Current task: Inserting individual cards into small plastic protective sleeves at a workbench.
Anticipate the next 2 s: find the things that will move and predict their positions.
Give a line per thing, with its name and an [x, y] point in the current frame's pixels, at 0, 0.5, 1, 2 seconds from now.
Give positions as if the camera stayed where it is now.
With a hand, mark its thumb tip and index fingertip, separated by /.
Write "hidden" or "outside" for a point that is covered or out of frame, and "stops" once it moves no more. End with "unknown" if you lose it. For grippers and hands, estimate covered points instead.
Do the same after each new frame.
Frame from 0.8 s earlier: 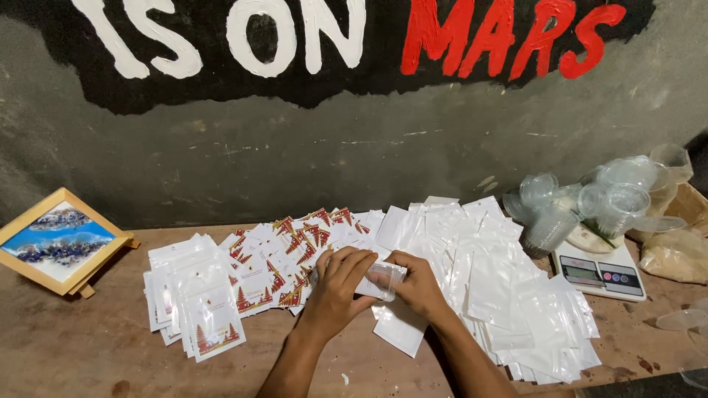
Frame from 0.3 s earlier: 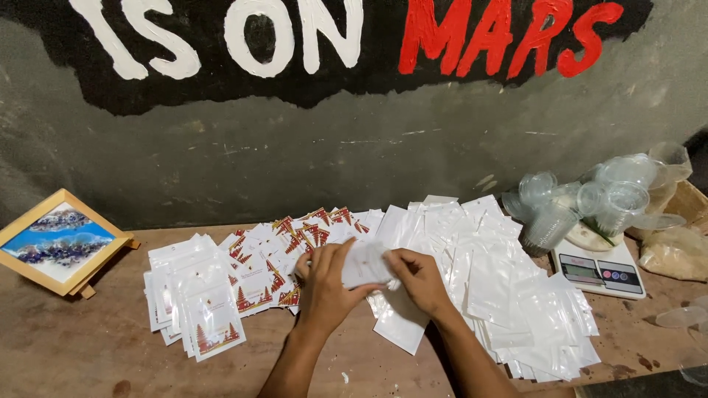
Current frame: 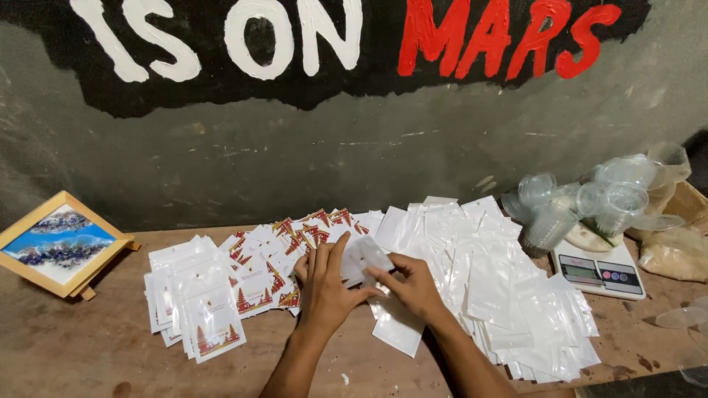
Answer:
printed card in clear plastic sleeve: [364, 263] [373, 279] [366, 288] [373, 295]
left hand: [381, 291]/[347, 236] [366, 266]/[361, 266] [365, 264]/[364, 259] [365, 267]/[376, 268]
right hand: [371, 271]/[376, 279] [383, 257]/[386, 267] [369, 272]/[378, 274] [373, 266]/[377, 267]

